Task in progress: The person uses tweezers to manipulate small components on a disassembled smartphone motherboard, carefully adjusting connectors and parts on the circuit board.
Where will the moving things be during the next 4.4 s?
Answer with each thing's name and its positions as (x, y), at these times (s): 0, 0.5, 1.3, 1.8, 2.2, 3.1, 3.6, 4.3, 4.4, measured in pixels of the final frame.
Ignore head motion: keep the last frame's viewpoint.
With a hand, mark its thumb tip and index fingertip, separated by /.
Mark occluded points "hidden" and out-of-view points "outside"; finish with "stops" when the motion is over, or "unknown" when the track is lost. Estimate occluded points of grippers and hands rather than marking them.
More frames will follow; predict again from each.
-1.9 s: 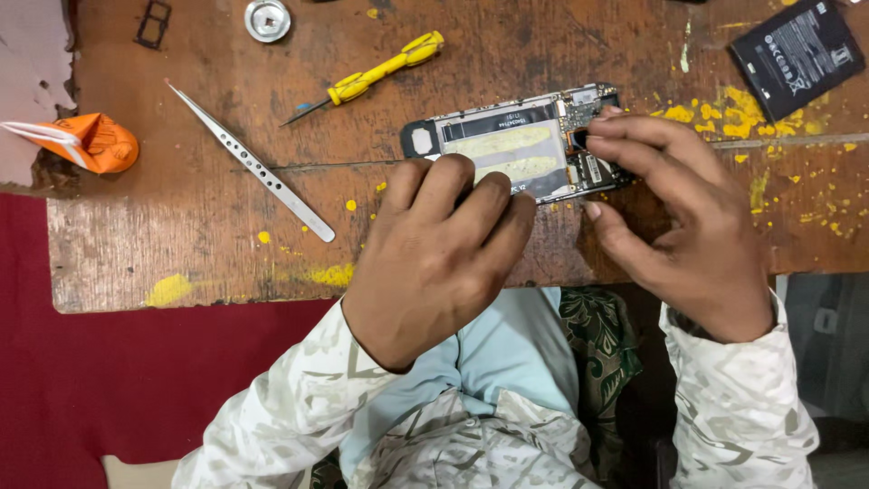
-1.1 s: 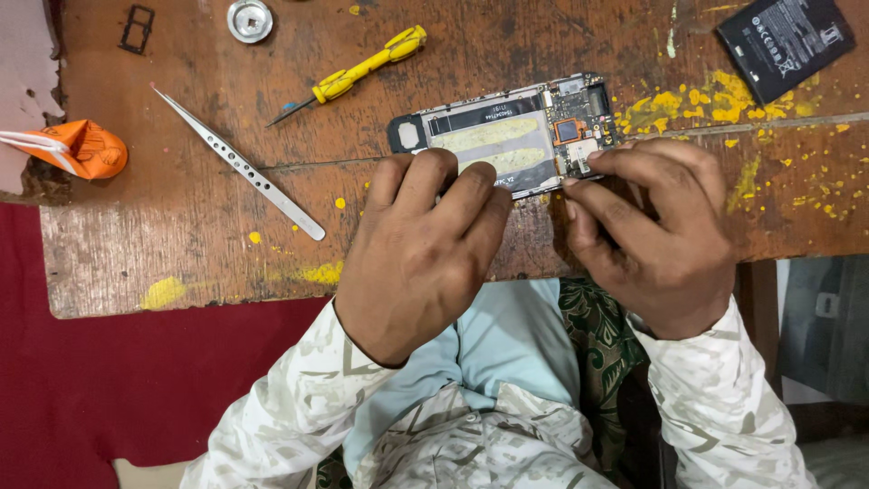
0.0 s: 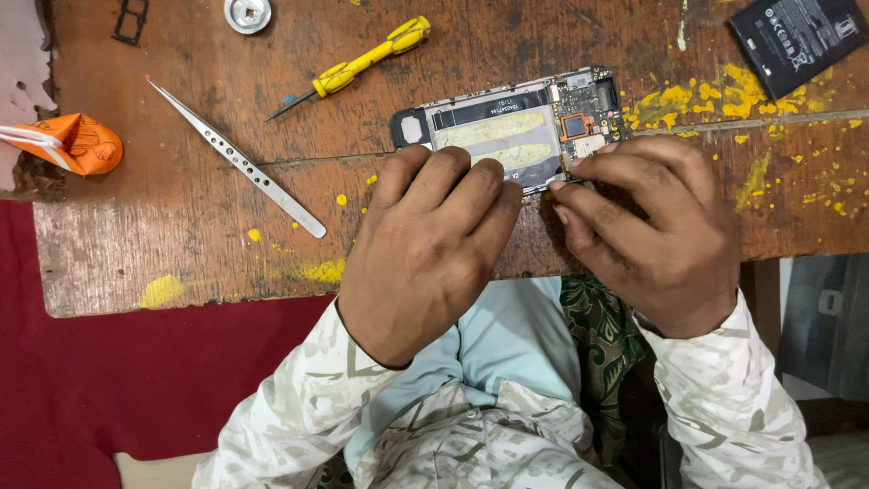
disassembled smartphone with exposed motherboard: (508, 137) (672, 294) (717, 266) (717, 266) (737, 265) (760, 258) (748, 258) stops
left hand: (507, 248)/(516, 197) (645, 426)/(668, 360) (650, 315)/(642, 274) (659, 310)/(652, 279) (674, 310)/(672, 285) (685, 307)/(691, 288) (679, 302)/(674, 291) (694, 319)/(678, 294) (685, 319)/(677, 290)
right hand: (574, 209)/(565, 190) (722, 394)/(737, 376) (705, 326)/(723, 295) (681, 333)/(696, 289) (682, 339)/(694, 290) (684, 352)/(699, 290) (666, 358)/(684, 293) (660, 357)/(683, 294) (656, 358)/(682, 290)

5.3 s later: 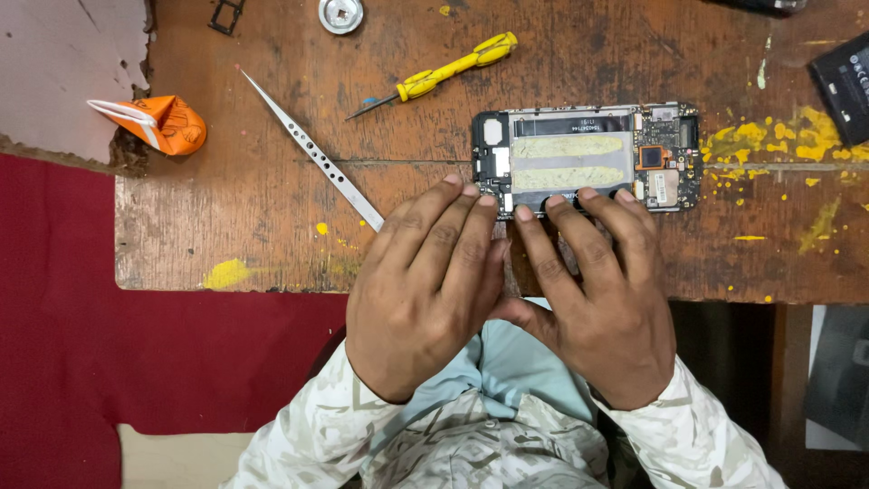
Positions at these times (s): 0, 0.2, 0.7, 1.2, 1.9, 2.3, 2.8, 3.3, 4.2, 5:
disassembled smartphone with exposed motherboard: (587, 162) (576, 162) (556, 174) (563, 183) (560, 198) (531, 193) (482, 213) (446, 229) (387, 250) (359, 265)
left hand: (497, 243)/(487, 196) (489, 250)/(480, 198) (466, 291)/(465, 218) (476, 280)/(472, 218) (485, 273)/(468, 225) (475, 281)/(466, 227) (445, 334)/(437, 259) (454, 383)/(439, 276) (403, 418)/(389, 303) (378, 437)/(359, 321)
right hand: (492, 309)/(524, 214) (482, 310)/(516, 217) (473, 307)/(497, 226) (478, 315)/(504, 236) (488, 346)/(550, 247) (528, 333)/(600, 238) (466, 356)/(522, 259) (435, 367)/(472, 287) (430, 392)/(478, 312) (411, 412)/(463, 324)

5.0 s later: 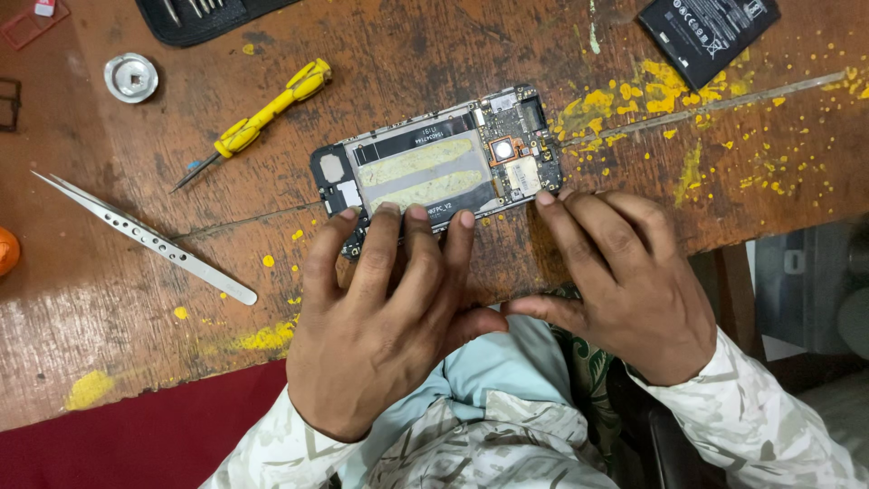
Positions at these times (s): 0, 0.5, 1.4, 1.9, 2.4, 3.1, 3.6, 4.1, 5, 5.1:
disassembled smartphone with exposed motherboard: (436, 170) (434, 172) (424, 189) (427, 197) (436, 200) stops
left hand: (503, 316)/(458, 210) (503, 321)/(455, 214) (518, 322)/(445, 233) (523, 326)/(450, 236) (530, 325)/(459, 239) (540, 325)/(468, 237) (541, 322)/(471, 235) (546, 316)/(478, 230) (535, 316)/(466, 231) (533, 314)/(468, 232)
right hand: (512, 309)/(545, 201) (512, 314)/(547, 205) (551, 241)/(545, 206) (551, 249)/(551, 217) (549, 235)/(558, 212) (559, 239)/(567, 216) (560, 235)/(570, 213) (566, 233)/(571, 210) (550, 237)/(562, 203) (543, 237)/(558, 202)

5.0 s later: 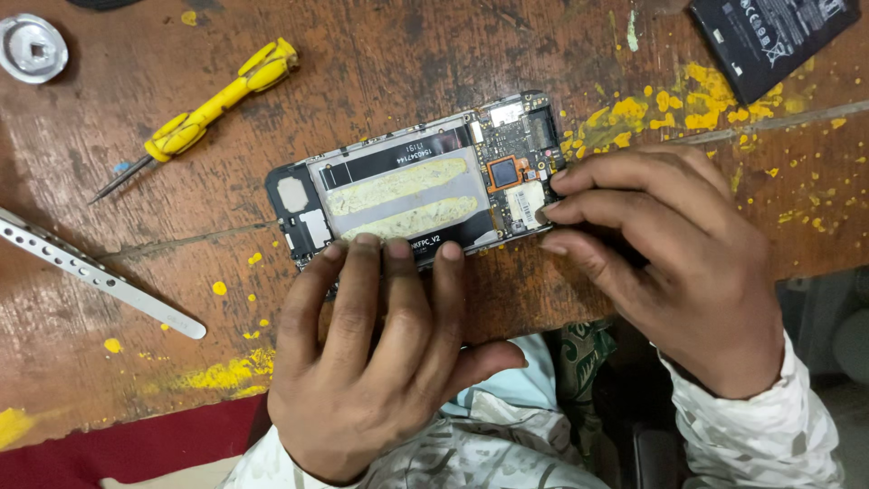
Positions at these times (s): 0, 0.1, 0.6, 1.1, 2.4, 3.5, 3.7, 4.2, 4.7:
left hand: (521, 348)/(443, 239) (519, 346)/(444, 241) (519, 345)/(444, 239) (521, 345)/(449, 238) (515, 335)/(450, 245) (516, 342)/(448, 240) (511, 342)/(446, 242) (506, 342)/(442, 242) (498, 337)/(440, 249)
right hand: (548, 247)/(566, 208) (539, 247)/(561, 207) (547, 242)/(561, 215) (554, 226)/(561, 202) (506, 345)/(529, 229) (551, 233)/(560, 205) (553, 235)/(565, 204) (544, 238)/(569, 221) (557, 230)/(567, 210)

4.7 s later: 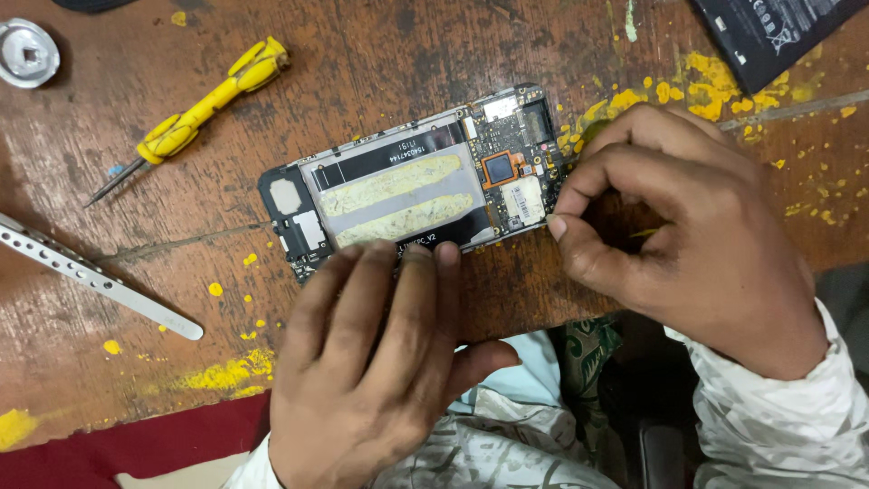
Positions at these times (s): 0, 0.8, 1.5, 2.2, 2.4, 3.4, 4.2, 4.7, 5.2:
disassembled smartphone with exposed motherboard: (411, 194) (403, 193) (403, 181) (396, 176) (392, 172) (412, 167) stops
left hand: (506, 341)/(444, 250) (542, 355)/(497, 236) (493, 268)/(493, 248) (487, 219)/(497, 195) (481, 211)/(498, 180) (327, 303)/(276, 259) (334, 341)/(325, 292) (326, 325)/(314, 264) (326, 322)/(315, 257)
right hand: (567, 228)/(578, 207) (556, 227)/(569, 205) (546, 204)/(560, 187) (545, 199)/(559, 178) (548, 200)/(562, 183) (570, 188)/(579, 177) (557, 189)/(567, 174) stops

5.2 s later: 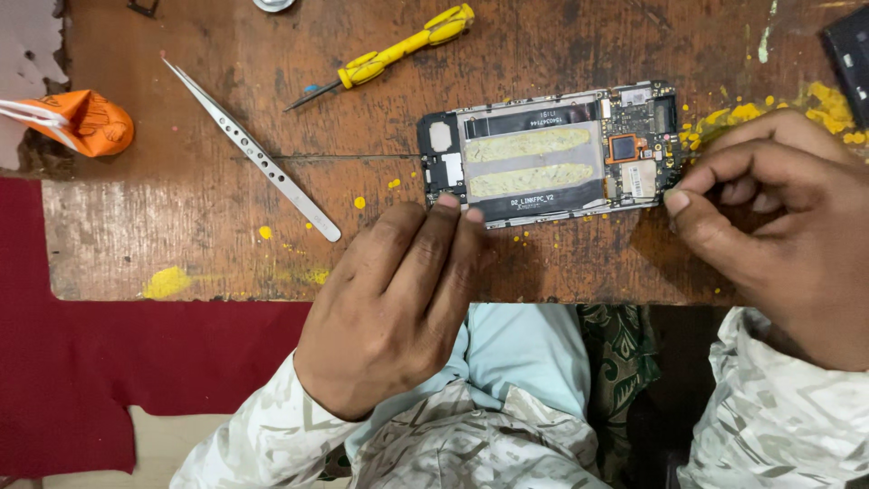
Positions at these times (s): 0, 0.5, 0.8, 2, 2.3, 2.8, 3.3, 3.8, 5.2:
disassembled smartphone with exposed motherboard: (550, 156) (549, 155) (552, 157) (548, 160) (551, 159) (552, 161) (544, 161) (543, 160) (529, 166)
left hand: (454, 270)/(464, 210) (488, 251)/(469, 202) (488, 249)/(462, 203) (482, 261)/(491, 203) (493, 270)/(476, 204) (493, 264)/(477, 226) (478, 280)/(473, 243) (497, 283)/(473, 228) (602, 339)/(570, 215)
right hand: (673, 200)/(687, 192) (676, 217)/(688, 209) (681, 215)/(688, 212) (673, 211)/(688, 196) (672, 216)/(681, 205) (675, 206)/(688, 195) (670, 202)/(686, 196) (670, 202)/(685, 198) (653, 215)/(667, 202)

